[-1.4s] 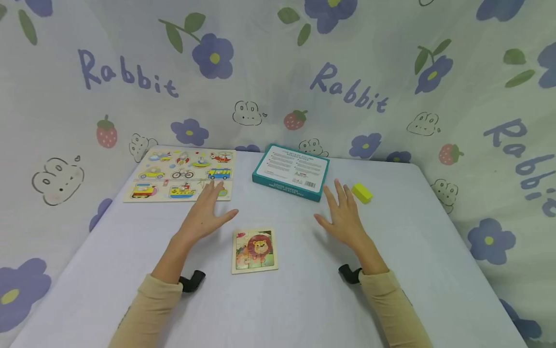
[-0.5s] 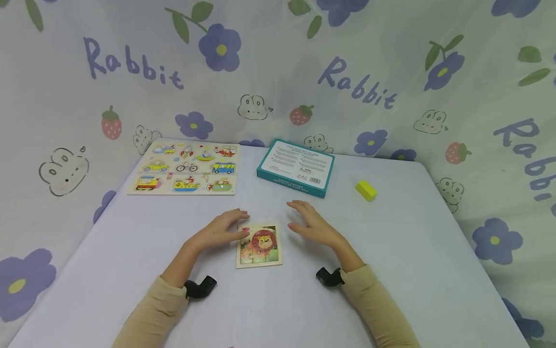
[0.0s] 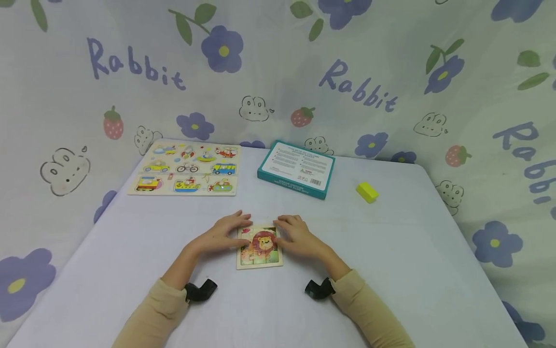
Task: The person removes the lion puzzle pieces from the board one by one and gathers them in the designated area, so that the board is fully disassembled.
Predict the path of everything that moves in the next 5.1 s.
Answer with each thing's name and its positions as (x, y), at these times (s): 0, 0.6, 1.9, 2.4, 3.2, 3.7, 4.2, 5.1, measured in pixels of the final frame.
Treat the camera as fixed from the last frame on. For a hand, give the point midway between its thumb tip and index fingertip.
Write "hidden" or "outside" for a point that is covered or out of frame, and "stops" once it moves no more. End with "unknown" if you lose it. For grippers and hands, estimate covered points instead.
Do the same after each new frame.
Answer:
right hand: (268, 233) (267, 237) (267, 238) (267, 238) (267, 238) (269, 238) (258, 244) (263, 233)

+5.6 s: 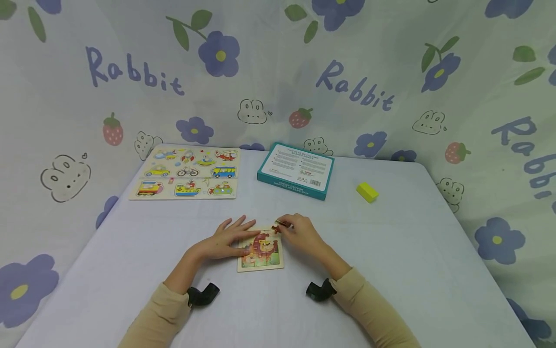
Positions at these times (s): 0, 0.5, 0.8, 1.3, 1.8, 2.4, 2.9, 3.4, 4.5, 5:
dark green and red corner puzzle piece: (277, 228) (298, 222) (308, 223) (320, 227) (321, 226) (321, 226) (321, 226) hidden (320, 226) (320, 226)
right hand: (272, 228) (294, 221) (304, 221) (314, 223) (317, 224) (317, 222) (318, 222) (298, 227) (260, 241) (260, 241)

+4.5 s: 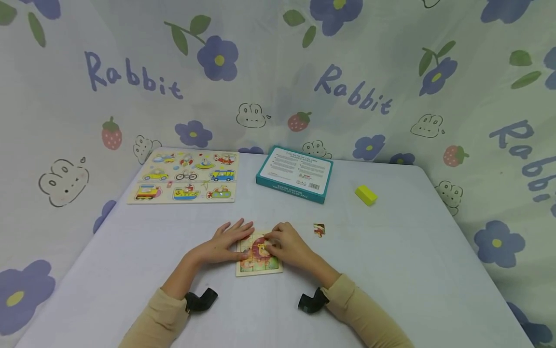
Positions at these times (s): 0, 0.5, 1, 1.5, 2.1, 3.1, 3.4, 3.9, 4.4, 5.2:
cream puzzle piece with red mane: (259, 239) (259, 238) (260, 238) (259, 238) (265, 232) (284, 226) (293, 223) (298, 224) (298, 227) (300, 228)
right hand: (258, 245) (258, 245) (259, 242) (259, 242) (265, 236) (283, 227) (292, 223) (298, 224) (298, 228) (301, 229)

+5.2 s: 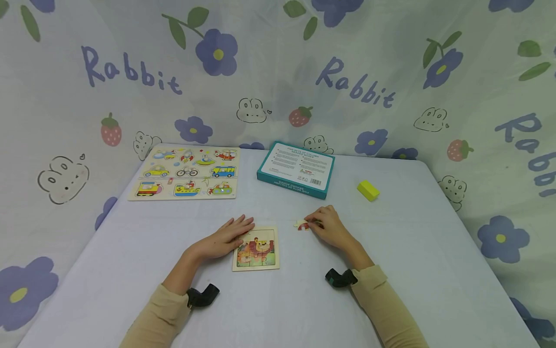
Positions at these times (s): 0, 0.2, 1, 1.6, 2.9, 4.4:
right hand: (303, 225) (303, 224) (305, 224) (303, 225) (281, 230) (246, 247)

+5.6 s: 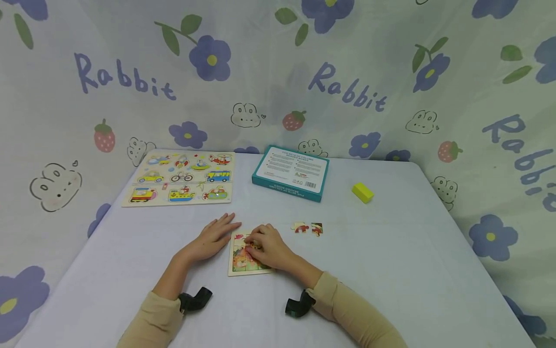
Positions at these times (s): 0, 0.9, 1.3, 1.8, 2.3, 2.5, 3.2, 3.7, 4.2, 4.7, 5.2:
cream and pink corner puzzle piece: (241, 239) (243, 238) (243, 238) (244, 234) (257, 226) (263, 224) (278, 221) (282, 222) (282, 225) stops
right hand: (239, 249) (239, 247) (240, 246) (241, 241) (255, 232) (262, 230) (277, 227) (282, 228) (282, 230) stops

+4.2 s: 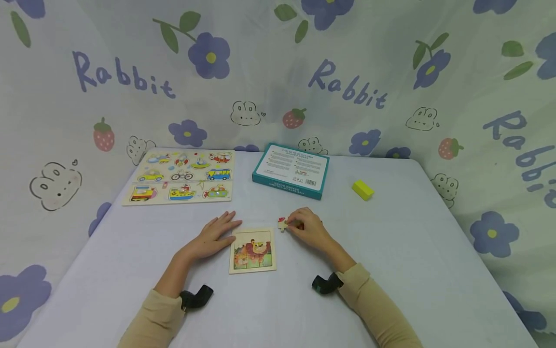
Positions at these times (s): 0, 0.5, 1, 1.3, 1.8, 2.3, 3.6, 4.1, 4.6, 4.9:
right hand: (283, 228) (282, 230) (283, 231) (283, 230) (273, 238) (266, 245) (260, 254) stops

